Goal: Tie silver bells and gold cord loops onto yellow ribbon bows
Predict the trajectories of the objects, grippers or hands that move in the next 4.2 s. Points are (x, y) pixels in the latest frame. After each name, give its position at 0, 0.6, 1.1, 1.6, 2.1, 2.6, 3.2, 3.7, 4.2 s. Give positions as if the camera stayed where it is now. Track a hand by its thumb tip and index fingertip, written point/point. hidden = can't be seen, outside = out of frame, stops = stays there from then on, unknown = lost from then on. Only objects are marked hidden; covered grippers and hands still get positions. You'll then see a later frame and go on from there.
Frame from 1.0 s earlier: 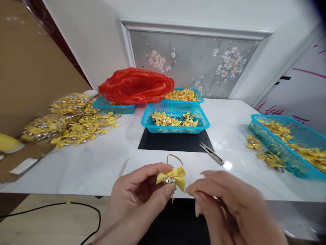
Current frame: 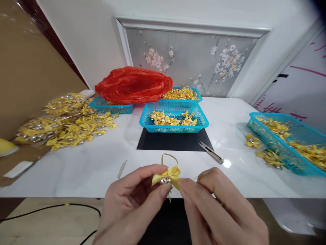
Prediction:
yellow ribbon bow with silver bell and gold loop: (167, 178) (172, 178) (176, 177) (175, 181) (177, 192) (177, 192) (167, 189) (166, 183) (171, 196)
sewing needle with yellow thread: (177, 180) (179, 182) hidden hidden hidden (181, 163) (180, 168) (179, 173) (220, 150)
left hand: (169, 183)/(165, 170) (167, 186)/(173, 173) (171, 188)/(178, 180) (176, 187)/(174, 181) (177, 199)/(170, 188) (179, 202)/(171, 189) (165, 188)/(163, 184) (165, 185)/(161, 179) (172, 199)/(168, 189)
right hand: (189, 184)/(183, 190) (188, 185)/(185, 188) (184, 183)/(180, 183) (186, 185)/(181, 192) (180, 180)/(175, 180) (184, 163)/(184, 169) (182, 159)/(177, 162) (177, 165)/(181, 170) (229, 137)/(234, 142)

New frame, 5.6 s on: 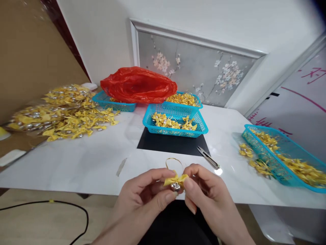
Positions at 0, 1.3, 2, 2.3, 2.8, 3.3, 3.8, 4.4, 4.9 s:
yellow ribbon bow with silver bell and gold loop: (176, 182) (170, 181) (168, 168) (181, 185) (168, 165) (158, 162) (159, 163) stops
sewing needle with yellow thread: hidden (186, 150) (179, 148) (182, 153) (187, 161) (163, 182) (152, 185) hidden hidden
left hand: (178, 190)/(174, 175) (169, 179)/(169, 166) (170, 169)/(166, 160) (177, 179)/(181, 181) (164, 168)/(169, 163) (157, 167)/(162, 170) (161, 167)/(164, 177) (156, 168)/(157, 179) (160, 166)/(162, 174)
right hand: (185, 175)/(182, 184) (179, 177)/(174, 160) (175, 165)/(176, 172) (176, 163)/(180, 170) (193, 170)/(184, 165) (168, 181)/(162, 192) (173, 194)/(153, 184) (172, 170)/(160, 165) (170, 171)/(161, 165)

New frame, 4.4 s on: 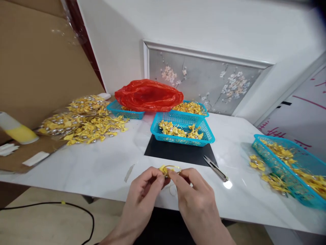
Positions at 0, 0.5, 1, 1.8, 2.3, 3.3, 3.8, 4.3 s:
yellow ribbon bow with silver bell and gold loop: (166, 171) (167, 172) (165, 174) (172, 175) (169, 176) (165, 169) (169, 171) (167, 175)
sewing needle with yellow thread: hidden hidden hidden (180, 167) (222, 159) hidden hidden (252, 181)
left hand: (164, 175)/(165, 186) (169, 173)/(170, 181) (163, 169)/(166, 181) (170, 177)/(172, 187) (165, 172)/(164, 186) (168, 167)/(156, 172) (170, 168)/(159, 175) (172, 172)/(170, 175)
right hand: (180, 178)/(168, 172) (178, 178)/(169, 172) (179, 176)/(166, 172) (182, 168)/(179, 173) (244, 154)/(247, 157) unknown

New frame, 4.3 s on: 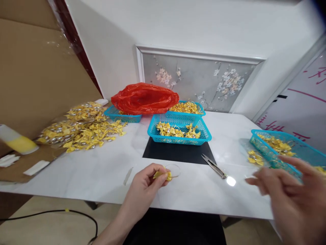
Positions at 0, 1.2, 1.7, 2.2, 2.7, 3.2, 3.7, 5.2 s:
yellow ribbon bow with silver bell and gold loop: (164, 176) (165, 179) (165, 178) (163, 176) (163, 178) (164, 180) (165, 180) (157, 185)
metal thread snips: (214, 167) (184, 181) (185, 180) (184, 189) (184, 181) (181, 182) (190, 180) (227, 162)
left hand: (169, 173)/(167, 175) (170, 181)/(171, 171) (171, 179)/(169, 166) (170, 177)/(167, 166) (171, 178)/(168, 167) (170, 180)/(169, 169) (171, 181)/(169, 170) (146, 183)/(153, 163)
right hand: (247, 168)/(262, 155) (191, 184)/(184, 174) (185, 186)/(188, 172) (185, 194)/(187, 179) (185, 188)/(189, 173) (181, 187)/(184, 174) (194, 183)/(192, 172) (162, 185)/(159, 195)

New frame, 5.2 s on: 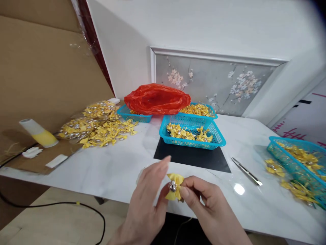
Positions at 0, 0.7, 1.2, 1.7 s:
yellow ribbon bow with silver bell and gold loop: (174, 186) (135, 157) hidden hidden
left hand: (162, 184)/(171, 164) (129, 158)/(128, 152) unknown

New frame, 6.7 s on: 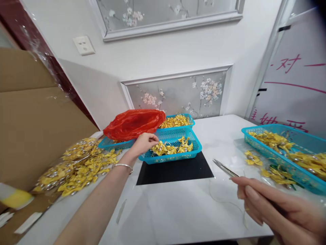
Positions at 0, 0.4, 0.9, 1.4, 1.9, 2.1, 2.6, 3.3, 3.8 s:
sewing needle with yellow thread: (232, 180) (221, 181) (198, 178) (186, 180) (175, 182) (175, 183) (186, 182) (186, 205) hidden
yellow ribbon bow with silver bell and gold loop: (158, 147) (158, 147) (177, 178) (174, 200) (164, 202) (165, 204) (173, 209) (172, 208) (170, 207)
left hand: (160, 139)/(161, 135) (160, 135)/(160, 131) (174, 155)/(174, 163) (176, 180)/(178, 184) (165, 178)/(167, 179) (169, 182)/(168, 181) (167, 208)/(164, 194) (168, 202)/(170, 209) (168, 201)/(167, 205)
right hand: (245, 195)/(231, 181) (236, 194)/(221, 184) (211, 188)/(198, 180) (181, 195)/(185, 211) (171, 208)/(168, 204) (172, 207)/(171, 212) (185, 206)/(180, 215) (186, 204)/(183, 210) (177, 207)/(177, 226)

